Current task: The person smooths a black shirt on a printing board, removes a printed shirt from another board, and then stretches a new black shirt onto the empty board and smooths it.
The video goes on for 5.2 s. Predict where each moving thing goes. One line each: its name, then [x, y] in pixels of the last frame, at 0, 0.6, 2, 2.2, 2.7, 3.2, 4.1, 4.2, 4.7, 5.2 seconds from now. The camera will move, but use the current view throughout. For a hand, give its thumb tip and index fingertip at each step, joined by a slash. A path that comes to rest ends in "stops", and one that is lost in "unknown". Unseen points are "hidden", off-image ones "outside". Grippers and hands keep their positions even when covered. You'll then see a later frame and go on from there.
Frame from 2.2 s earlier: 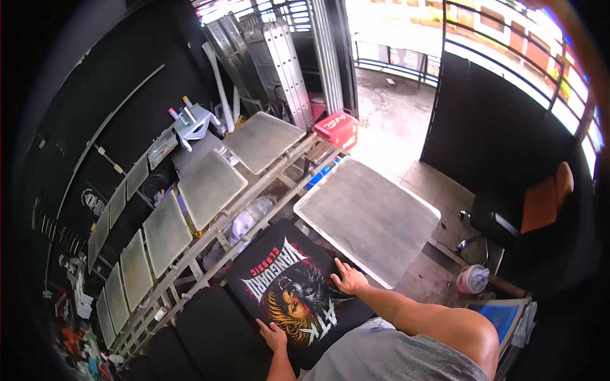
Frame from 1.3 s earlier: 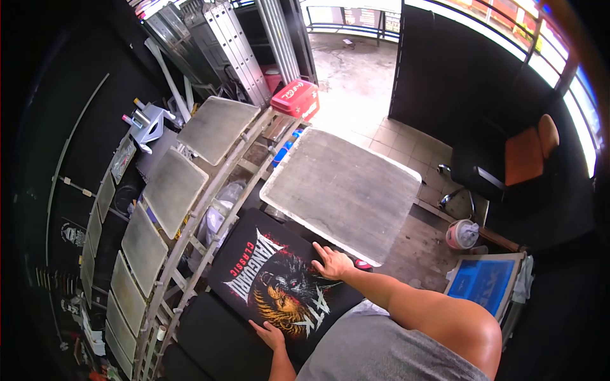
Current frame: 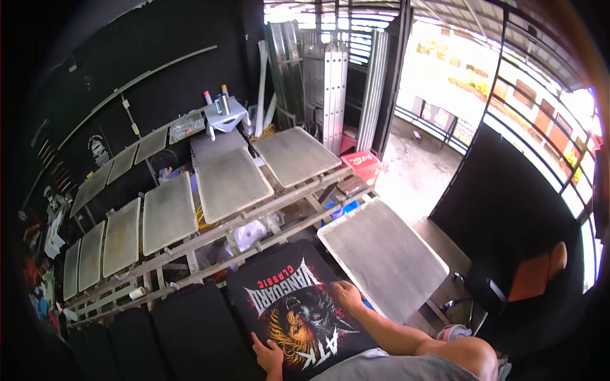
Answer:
black printed T-shirt: [297, 312] [297, 312] [297, 312] [297, 312] [294, 315] [299, 313] [301, 319] [303, 316] [302, 315] [310, 327]
left hand: [268, 340]/[250, 331] [269, 340]/[252, 333] [267, 335]/[251, 329] [268, 335]/[251, 328] [268, 336]/[250, 329] [253, 284]/[243, 267] [260, 310]/[251, 312] [260, 306]/[252, 307] [248, 290]/[242, 282] [263, 328]/[261, 327]

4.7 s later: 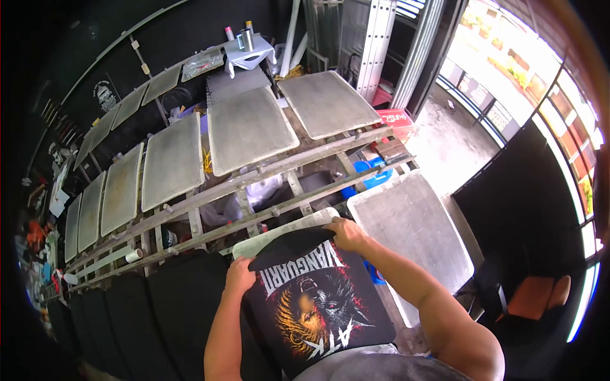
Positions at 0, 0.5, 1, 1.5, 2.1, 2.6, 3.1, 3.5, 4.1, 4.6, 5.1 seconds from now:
black printed T-shirt: [316, 298] [325, 318] [328, 323] [327, 320] [333, 328] [351, 359] [344, 359] [344, 356] [342, 357] [357, 373] [367, 380]
left hand: [258, 268]/[251, 256] [273, 322]/[269, 315] [260, 293]/[249, 280] [260, 295]/[249, 281] [267, 323]/[265, 315] [265, 343]/[260, 334] [266, 347]/[265, 336] [280, 353]/[274, 341] [271, 352]/[269, 341] outside outside/[285, 380]
right hand: [334, 234]/[326, 225] [357, 293]/[357, 283] [352, 269]/[353, 258] [356, 269]/[355, 254] [374, 284]/[364, 278] [388, 317]/[388, 304] [394, 315]/[386, 308] [389, 290]/[378, 285] [386, 311]/[380, 305] [413, 357]/[409, 349] [404, 330]/[393, 327]

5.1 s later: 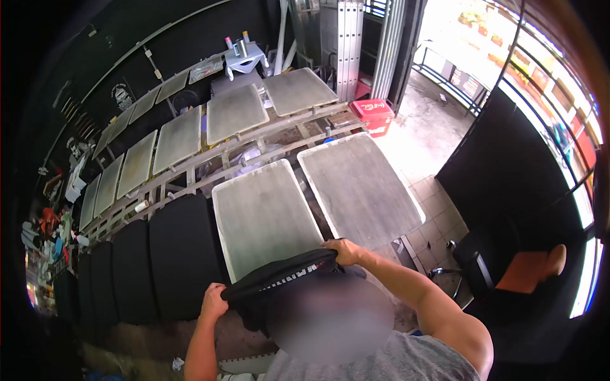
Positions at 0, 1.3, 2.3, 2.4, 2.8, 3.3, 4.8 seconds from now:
black printed T-shirt: [284, 284] [345, 298] [405, 267] [391, 289] [384, 281] [363, 267] [375, 246]
left hand: [228, 299]/[226, 287] [333, 308]/[326, 288] [378, 284]/[382, 252] [381, 297]/[385, 259] [332, 281]/[330, 261] [278, 267]/[271, 251] [314, 277]/[313, 250]
right hand: [335, 255]/[323, 248] [365, 290]/[351, 280] [414, 268]/[422, 217] [400, 286]/[392, 258] [431, 266]/[429, 243] [473, 183]/[475, 165] [425, 152]/[430, 131]

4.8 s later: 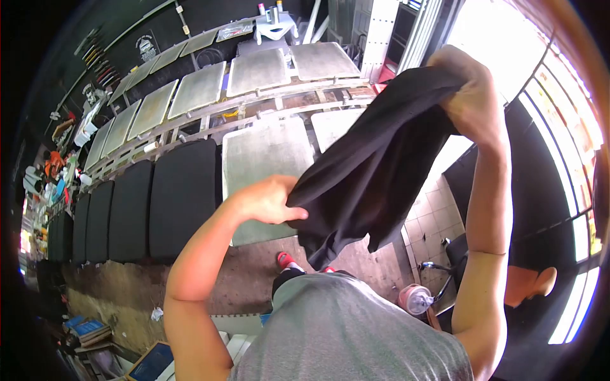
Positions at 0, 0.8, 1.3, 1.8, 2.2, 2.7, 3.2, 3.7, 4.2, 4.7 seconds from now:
black printed T-shirt: [372, 171] [306, 220] [247, 135] [237, 94] [227, 161] [288, 259] [274, 210] [283, 253] [275, 217] [265, 179]
left hand: [308, 204]/[313, 180] [205, 254]/[208, 226] [77, 110]/[76, 76] [89, 99]/[92, 82] [85, 163]/[86, 146] [233, 269]/[238, 261] [225, 182]/[225, 176] [223, 245]/[226, 244] [224, 201]/[221, 199] [218, 157]/[214, 151]
right hand: [423, 84]/[429, 69] [420, 188]/[414, 179] [481, 22]/[479, 12] [431, 12]/[437, 16] [479, 74]/[449, 48] [342, 245]/[334, 238] [321, 180]/[318, 179] [342, 234]/[341, 232] [317, 187]/[328, 184] [303, 136]/[308, 136]

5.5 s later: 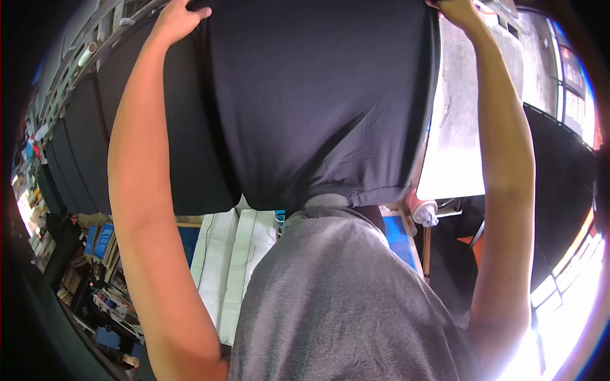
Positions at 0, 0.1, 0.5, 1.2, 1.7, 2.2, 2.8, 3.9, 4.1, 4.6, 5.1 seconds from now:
black printed T-shirt: [319, 100] [320, 102] [321, 110] [326, 120] [323, 114] [325, 129] [326, 144] [325, 134] [323, 127] [324, 133] [322, 117]
left hand: [203, 7]/outside [210, 7]/outside [220, 95]/[204, 77] [239, 184]/[237, 187] [239, 179]/[238, 180] [242, 189]/[242, 190] [240, 201]/[238, 198] [246, 198]/[244, 194] [247, 192]/[247, 189] [294, 203]/[302, 203] [296, 194]/[296, 191]
right hand: [423, 7]/[429, 1] [424, 3]/outside [408, 78]/[436, 49] [410, 172]/[411, 172] [407, 173]/[404, 176] [407, 177]/[406, 187] [413, 190]/[412, 193] [405, 189]/[406, 191] [402, 185]/[402, 186] [360, 204]/[356, 202] [357, 191]/[359, 190]

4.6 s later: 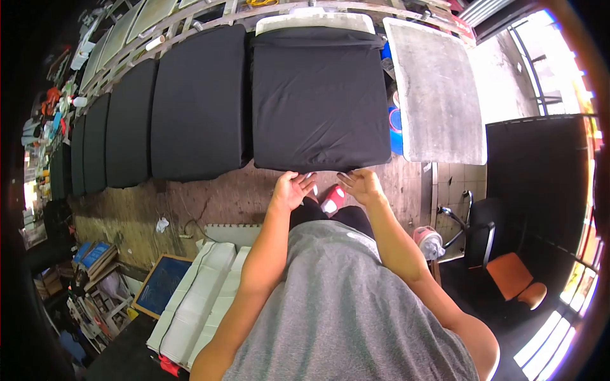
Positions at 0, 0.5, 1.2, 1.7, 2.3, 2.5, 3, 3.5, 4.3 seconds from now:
black printed T-shirt: [320, 103] [320, 102] [320, 102] [321, 101] [321, 99] [322, 96] [322, 86] [317, 91] [319, 93]
left hand: [295, 169]/[302, 169] [296, 170]/[297, 169] [258, 165]/[260, 165] [291, 171]/[291, 168] [307, 180]/[301, 174] [319, 164]/[315, 156] [317, 159]/[314, 151] [257, 99]/[252, 108] [255, 94]/[272, 107]
right hand: [354, 168]/[350, 168] [352, 169]/[353, 169] [386, 161]/[386, 162] [360, 168]/[362, 162] [336, 180]/[342, 177] [326, 162]/[329, 152] [327, 157]/[329, 143] [379, 101]/[383, 116] [379, 95]/[368, 100]

